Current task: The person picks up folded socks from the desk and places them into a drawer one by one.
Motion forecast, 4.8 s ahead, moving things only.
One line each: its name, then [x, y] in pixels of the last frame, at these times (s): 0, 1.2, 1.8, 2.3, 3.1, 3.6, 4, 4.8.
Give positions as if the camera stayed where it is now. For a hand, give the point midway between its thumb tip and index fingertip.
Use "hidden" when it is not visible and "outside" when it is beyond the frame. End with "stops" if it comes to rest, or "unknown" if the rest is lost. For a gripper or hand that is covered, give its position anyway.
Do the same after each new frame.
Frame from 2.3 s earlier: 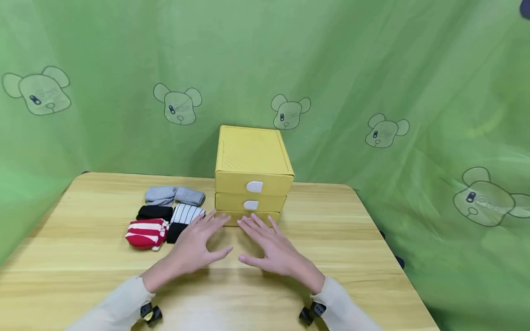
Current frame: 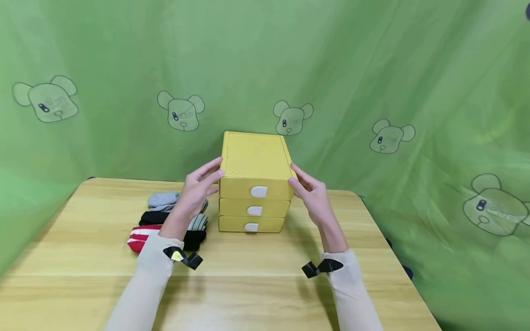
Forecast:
yellow drawer with white handle: [257, 189] [257, 189] [257, 188] [260, 197] [262, 220] stops
right hand: [304, 171] [278, 193] [271, 193] [274, 205] [277, 241] stops

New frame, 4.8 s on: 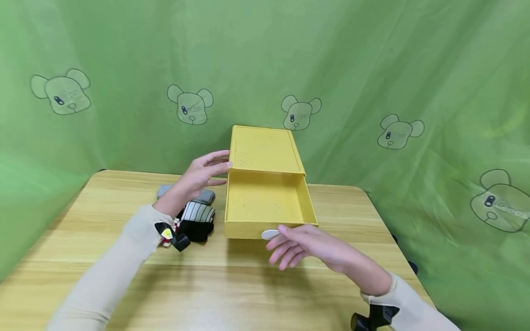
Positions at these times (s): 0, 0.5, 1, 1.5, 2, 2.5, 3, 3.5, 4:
folded black socks: [197, 231] [197, 231] [197, 231] [197, 231] [195, 231] [196, 233] [197, 234] [196, 232] [199, 196]
left hand: [243, 158] [235, 160] [215, 183] [215, 216] [214, 227] [213, 232] [211, 235] [212, 231] [211, 198]
right hand: [285, 237] [287, 236] [286, 239] [289, 229] [310, 152] [313, 153] [310, 161] stops

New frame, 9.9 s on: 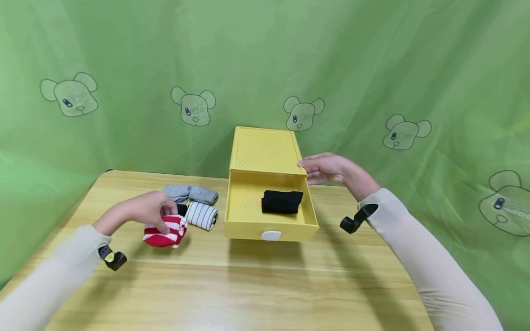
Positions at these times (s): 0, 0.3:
red and white striped socks: [166, 231] [173, 204]
left hand: [186, 226] [196, 199]

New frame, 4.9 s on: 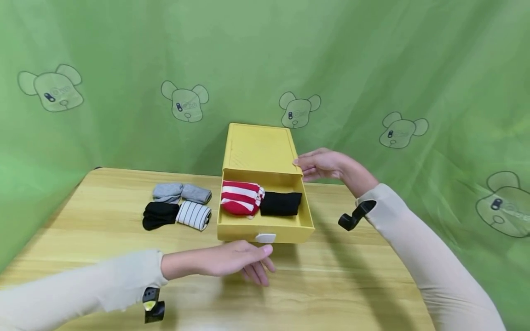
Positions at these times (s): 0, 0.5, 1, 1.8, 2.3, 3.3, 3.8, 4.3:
yellow drawer with white handle: [265, 219] [266, 221] [264, 212] [263, 195] [262, 186] stops
left hand: [286, 260] [287, 243] [285, 231] [284, 207] [282, 194] [268, 201] [269, 205] [273, 205]

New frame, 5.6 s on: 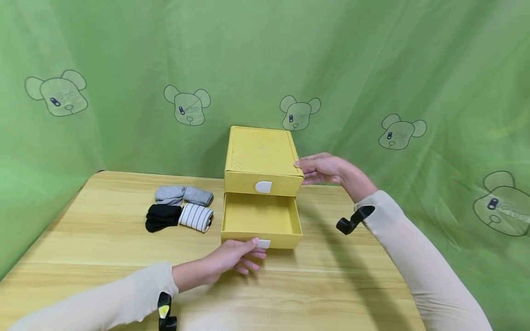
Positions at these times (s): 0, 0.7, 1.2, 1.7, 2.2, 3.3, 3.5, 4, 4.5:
white socks with thin black stripes: [196, 217] [196, 217] [196, 217] [195, 217] [195, 220] [196, 222] [197, 219] [199, 205] [228, 201]
left hand: [275, 243] [251, 267] [217, 205] [210, 209] [210, 217] [214, 218] [214, 216] [213, 206] [243, 202]

